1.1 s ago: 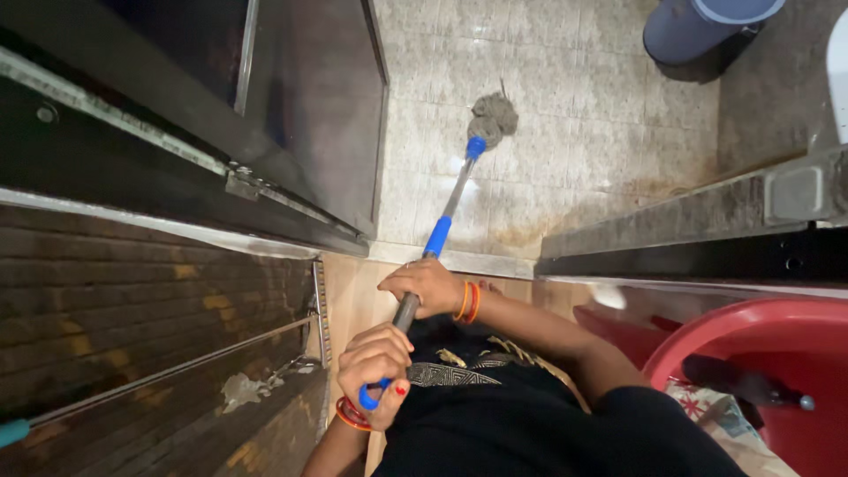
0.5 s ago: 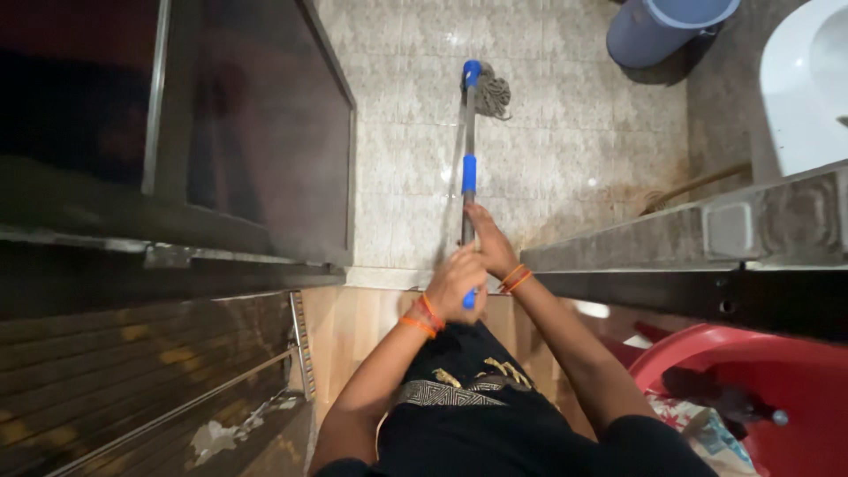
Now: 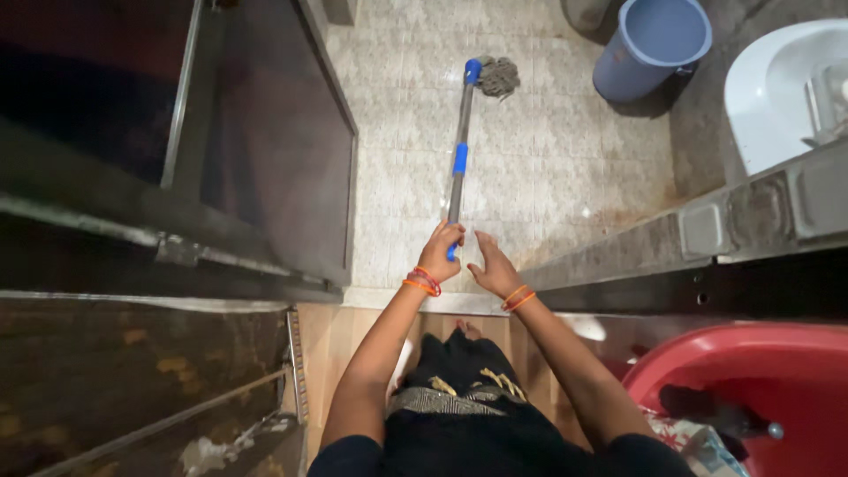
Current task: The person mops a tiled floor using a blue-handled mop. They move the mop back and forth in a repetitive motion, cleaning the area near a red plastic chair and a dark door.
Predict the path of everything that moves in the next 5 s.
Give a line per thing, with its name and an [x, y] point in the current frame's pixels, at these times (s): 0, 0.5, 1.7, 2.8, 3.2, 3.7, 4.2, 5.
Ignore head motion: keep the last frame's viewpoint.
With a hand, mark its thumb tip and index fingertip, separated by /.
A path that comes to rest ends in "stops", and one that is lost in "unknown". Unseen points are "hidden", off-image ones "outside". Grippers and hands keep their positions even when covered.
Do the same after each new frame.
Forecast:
blue-handled string mop: [461, 156] [409, 289] [483, 206] [509, 189] [520, 182] [464, 279] [494, 248] [512, 229]
left hand: [453, 256]/[458, 246] [373, 430]/[368, 429] [477, 314]/[475, 310] [506, 283]/[498, 285] [518, 290]/[510, 291] [413, 411]/[396, 414] [459, 356]/[449, 368] [484, 327]/[480, 332]
right hand: [468, 266]/[478, 230] [352, 368]/[342, 345] [457, 292]/[458, 271] [465, 250]/[474, 250] [488, 261]/[496, 250] [398, 367]/[402, 340] [423, 330]/[437, 318] [456, 285]/[468, 280]

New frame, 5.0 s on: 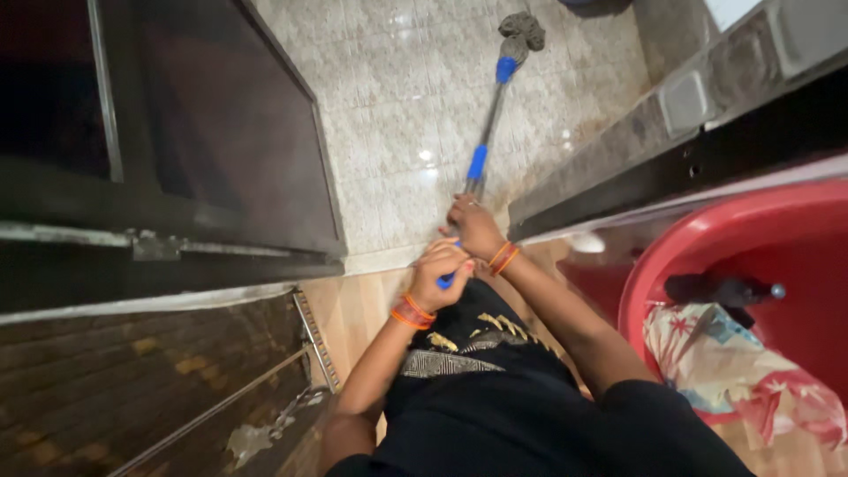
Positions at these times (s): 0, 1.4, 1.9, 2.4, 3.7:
blue-handled string mop: [478, 162] [497, 134] [428, 240] [474, 157] [389, 213]
left hand: [470, 261]/[467, 266] [493, 224]/[489, 225] [407, 370]/[387, 381] [486, 258]/[470, 272] [405, 353]/[383, 366]
right hand: [441, 232]/[452, 225] [470, 211]/[471, 187] [389, 336]/[394, 311] [438, 238]/[455, 234] [359, 276]/[367, 276]

